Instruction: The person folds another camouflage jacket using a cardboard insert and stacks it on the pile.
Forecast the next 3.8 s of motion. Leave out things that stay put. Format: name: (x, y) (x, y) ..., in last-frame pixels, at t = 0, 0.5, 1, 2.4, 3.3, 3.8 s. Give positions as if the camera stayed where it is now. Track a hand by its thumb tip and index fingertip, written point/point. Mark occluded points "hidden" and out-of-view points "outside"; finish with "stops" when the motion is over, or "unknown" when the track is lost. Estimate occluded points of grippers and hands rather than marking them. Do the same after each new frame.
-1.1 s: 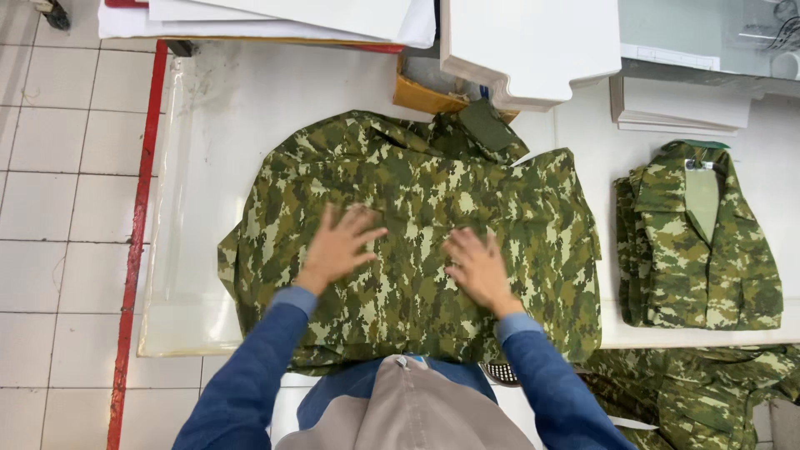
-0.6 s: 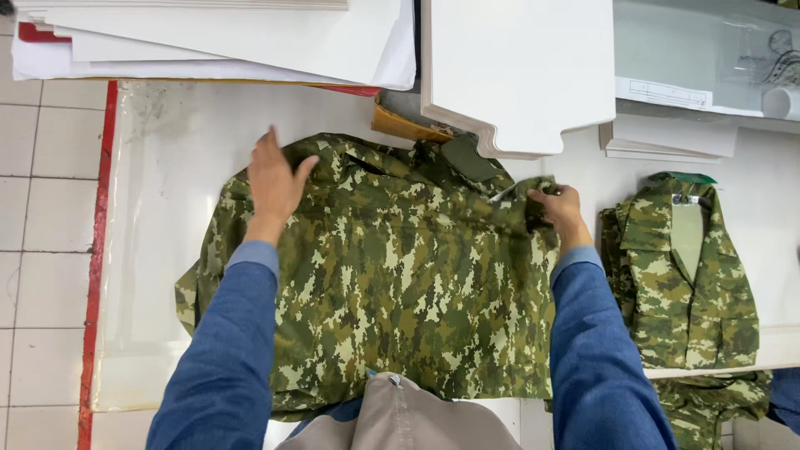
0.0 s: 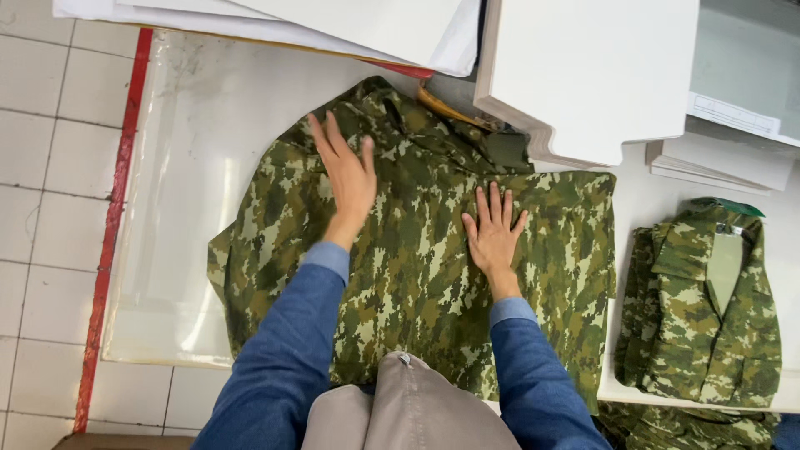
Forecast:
green camouflage jacket: (419, 256) (408, 305) stops
white cardboard insert: (590, 65) (590, 65) (590, 65) (380, 303) (340, 282) (314, 276)
left hand: (370, 146)/(338, 120) (308, 277)/(272, 249) (294, 324)/(263, 297) (264, 297)/(264, 285) (216, 273)/(209, 252) (241, 285)/(200, 264)
right hand: (467, 218)/(480, 193) (425, 297)/(447, 264) (570, 187)/(599, 154) (456, 338)/(467, 318) (394, 360)/(409, 325) (373, 333)/(401, 304)

